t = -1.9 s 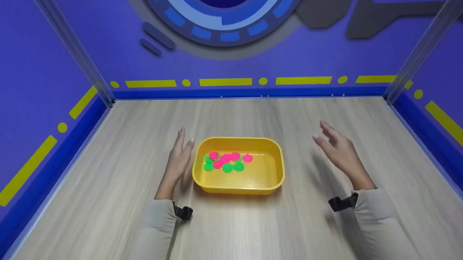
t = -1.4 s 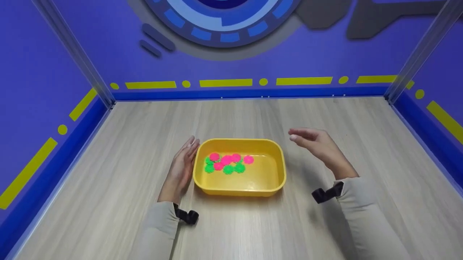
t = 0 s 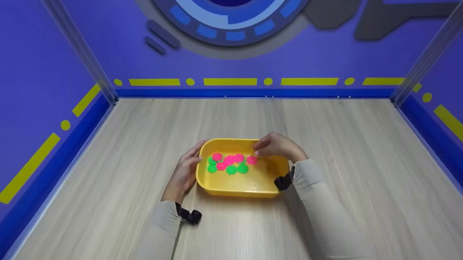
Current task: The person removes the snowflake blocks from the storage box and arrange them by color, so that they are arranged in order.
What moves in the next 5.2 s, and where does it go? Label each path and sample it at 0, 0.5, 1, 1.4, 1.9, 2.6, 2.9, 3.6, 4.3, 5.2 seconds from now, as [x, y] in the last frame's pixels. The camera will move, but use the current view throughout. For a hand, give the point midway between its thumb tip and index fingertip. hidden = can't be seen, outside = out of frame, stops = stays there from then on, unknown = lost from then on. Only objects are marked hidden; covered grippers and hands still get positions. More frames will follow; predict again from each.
pink snowflake block: [252, 160] [252, 160] [250, 163] [249, 167] [250, 170] [251, 170] [251, 170] [253, 165] [265, 157] [284, 143]
right hand: [257, 154] [255, 159] [253, 163] [252, 168] [253, 172] [253, 173] [254, 172] [257, 165] [268, 156] [290, 143]

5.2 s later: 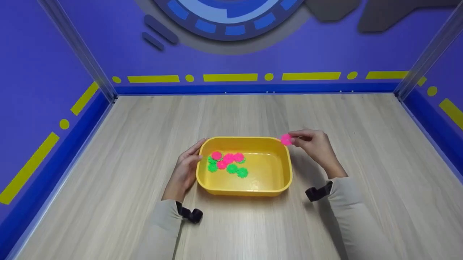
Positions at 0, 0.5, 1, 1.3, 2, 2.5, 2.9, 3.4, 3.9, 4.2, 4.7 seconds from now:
pink snowflake block: [287, 139] [295, 142] [300, 148] [300, 151] [299, 153] stops
right hand: [292, 139] [301, 143] [306, 148] [306, 152] [305, 153] [304, 153] [304, 154] [305, 153] [305, 147] [300, 144] [289, 140]

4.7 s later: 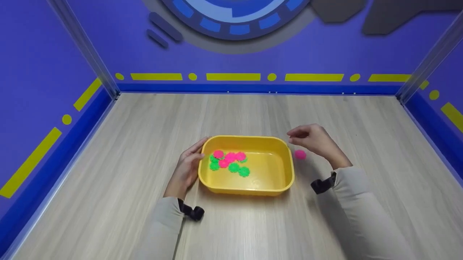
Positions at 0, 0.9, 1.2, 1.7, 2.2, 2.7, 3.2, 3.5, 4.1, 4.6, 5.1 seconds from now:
pink snowflake block: [241, 156] [241, 156] [241, 156] [241, 156] [241, 156] [241, 156] [241, 156] [240, 157] [241, 158] [243, 166] [243, 166]
right hand: [291, 140] [266, 142] [261, 143] [252, 149] [247, 155] [244, 159] [245, 161] [245, 162] [243, 161] [247, 166] [248, 169]

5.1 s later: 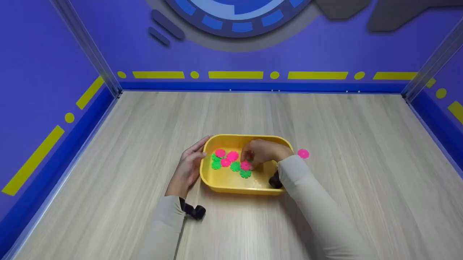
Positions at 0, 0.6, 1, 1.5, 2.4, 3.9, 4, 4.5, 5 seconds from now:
pink snowflake block: [245, 165] [247, 164] [248, 164] [249, 163] [255, 158] [276, 145] [278, 144] [287, 142] [295, 142]
right hand: [250, 168] [250, 166] [251, 165] [253, 163] [258, 157] [279, 144] [282, 143] [291, 141] [299, 141]

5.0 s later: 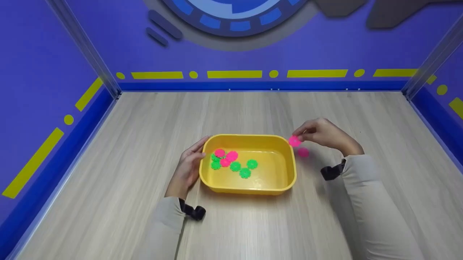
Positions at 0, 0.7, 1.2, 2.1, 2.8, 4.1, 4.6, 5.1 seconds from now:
pink snowflake block: [294, 141] [307, 144] [312, 148] [315, 152] stops
right hand: [299, 140] [310, 143] [317, 147] [319, 151] [319, 151] [319, 152] [318, 150] [318, 145]

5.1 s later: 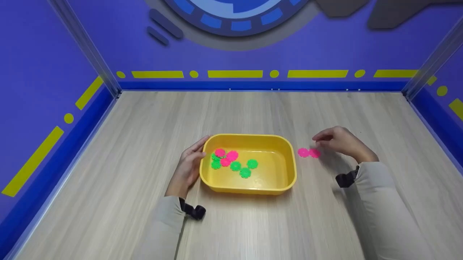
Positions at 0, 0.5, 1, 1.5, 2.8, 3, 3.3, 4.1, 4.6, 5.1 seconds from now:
right hand: [318, 145] [312, 140] [305, 139] [295, 139] [265, 147] [261, 148] [255, 151] [247, 155] [240, 157] [236, 159]

